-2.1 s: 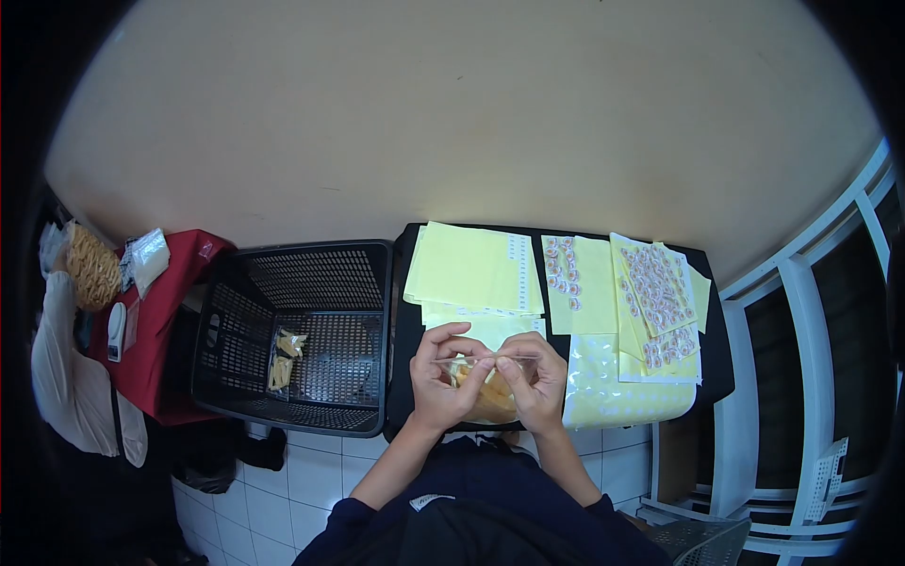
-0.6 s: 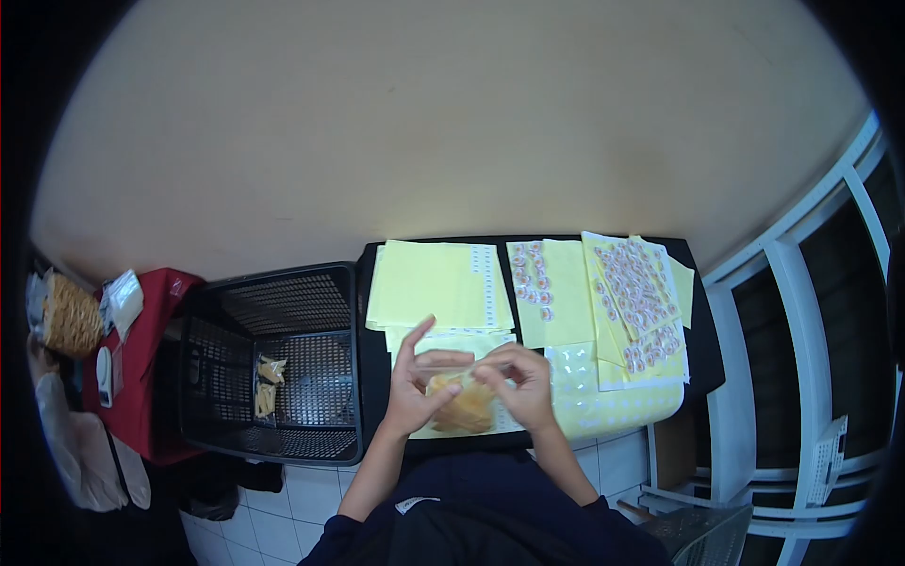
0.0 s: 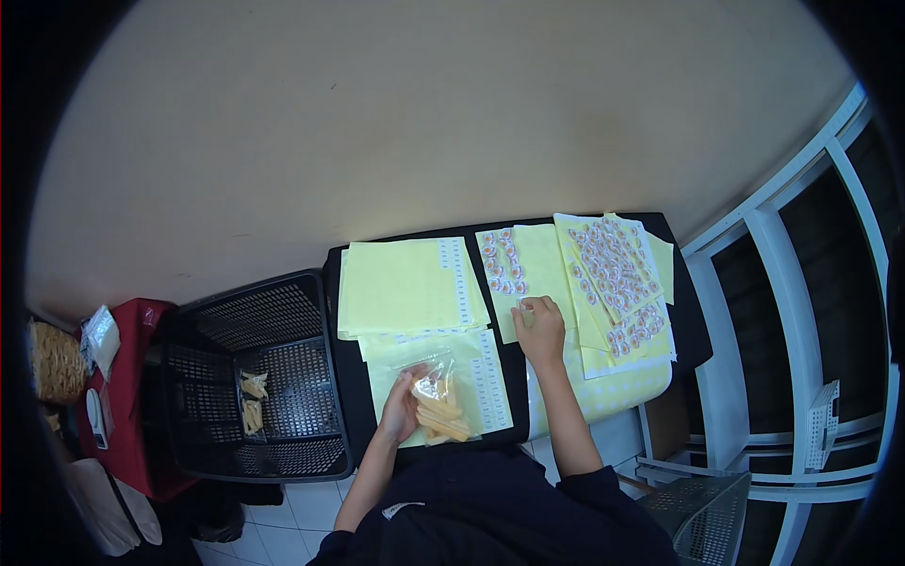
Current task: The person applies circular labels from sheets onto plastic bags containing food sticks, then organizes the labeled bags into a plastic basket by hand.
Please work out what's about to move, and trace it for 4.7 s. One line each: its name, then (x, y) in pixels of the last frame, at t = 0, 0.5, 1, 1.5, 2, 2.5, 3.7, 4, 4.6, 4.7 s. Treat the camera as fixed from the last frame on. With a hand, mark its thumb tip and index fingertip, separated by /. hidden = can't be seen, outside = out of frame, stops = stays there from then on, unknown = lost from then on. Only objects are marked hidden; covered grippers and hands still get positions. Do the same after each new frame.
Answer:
clear bag of food sticks: (437, 403) (438, 401) (436, 400) (500, 382) (498, 385) (473, 347) (455, 339) (453, 340) (433, 395) (426, 406)
round printed label: (526, 306) (525, 303) (523, 301) (522, 298) (540, 295) (560, 288) (478, 327) (456, 337) (428, 393) (421, 403)
left hand: (405, 373)/(426, 367) (405, 371)/(424, 367) (409, 372)/(424, 366) (526, 351)/(509, 309) (523, 357)/(504, 315) (466, 305)/(471, 302) (453, 319)/(446, 296) (450, 324)/(434, 302) (432, 396)/(410, 360) (426, 408)/(409, 375)
right hand: (518, 311)/(525, 305) (525, 303)/(528, 304) (530, 305)/(517, 301) (533, 304)/(519, 298) (547, 293)/(543, 274) (560, 298)/(574, 280) (464, 373)/(462, 348) (461, 374)/(456, 352) (486, 377)/(489, 354) (479, 382)/(482, 356)

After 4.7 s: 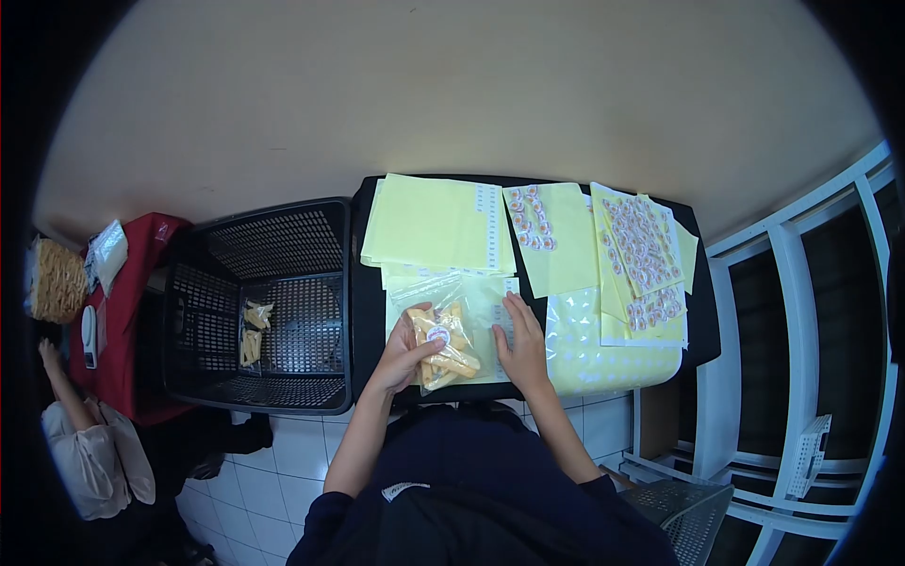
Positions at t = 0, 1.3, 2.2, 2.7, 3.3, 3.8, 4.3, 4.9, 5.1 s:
clear bag of food sticks: (444, 341) (447, 349) (443, 360) (448, 399) (705, 511) (647, 527) hidden hidden hidden
round printed label: (438, 337) (450, 354) (445, 371) (443, 408) hidden hidden hidden hidden hidden
left hand: (444, 342)/(431, 307) (449, 360)/(433, 309) (421, 336)/(438, 324) (437, 351)/(455, 351) (519, 401)/(525, 384) (517, 455)/(521, 437) (386, 457)/(390, 451) (248, 331)/(246, 337) (264, 325)/(247, 325)
right hand: (500, 325)/(508, 299) (449, 323)/(452, 320) (434, 333)/(459, 323) (473, 373)/(496, 359) (709, 534)/(710, 530) (655, 532)/(652, 534) (577, 440)/(581, 431) (370, 401)/(366, 392) (359, 398)/(364, 386)

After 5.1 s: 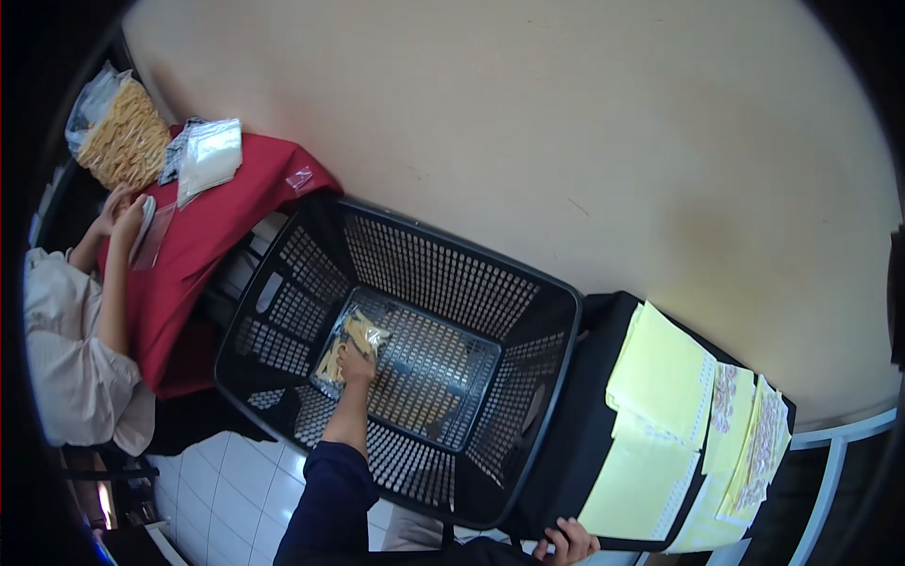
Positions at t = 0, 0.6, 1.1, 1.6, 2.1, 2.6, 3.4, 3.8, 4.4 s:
clear bag of food sticks: (365, 333) (387, 323) (567, 432) (696, 518) (722, 536) (725, 553) outside outside outside
left hand: (373, 354)/(349, 340) (388, 348)/(385, 323) (560, 471)/(590, 472) (666, 549)/(690, 547) (749, 522)/(754, 514) (754, 536)/(757, 529) (743, 564)/(748, 563) outside/(752, 556) (733, 560)/(750, 544)
right hand: (544, 540)/(553, 529) (546, 534)/(554, 526) (614, 533)/(647, 508) (733, 513)/(734, 501) (759, 515)/(760, 512) (760, 533)/(763, 528) (757, 563)/(762, 558) outside/(755, 562) (752, 557)/(753, 554)

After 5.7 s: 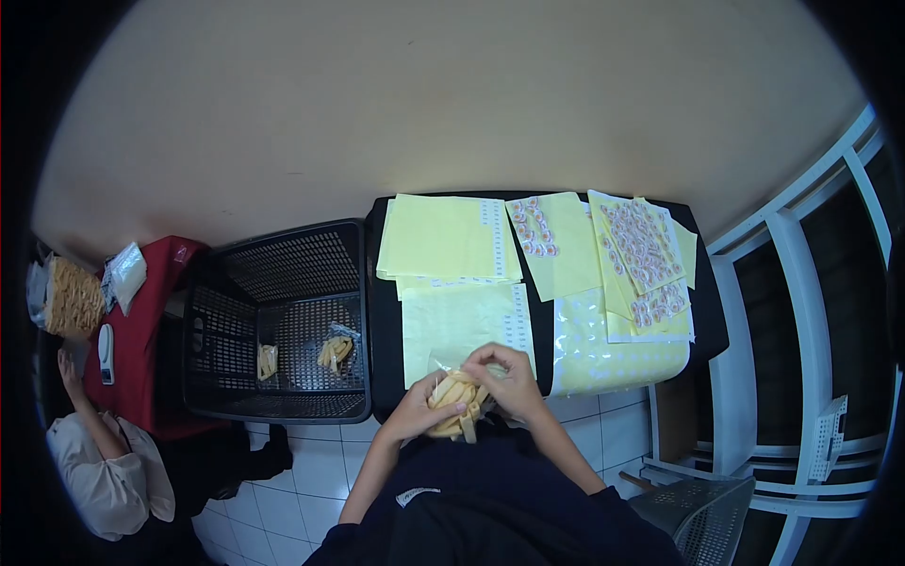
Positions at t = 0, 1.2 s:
clear bag of food sticks: (458, 400) (439, 355)
left hand: (465, 404)/(461, 378) (428, 348)/(442, 340)
right hand: (474, 365)/(475, 358) (501, 324)/(507, 319)

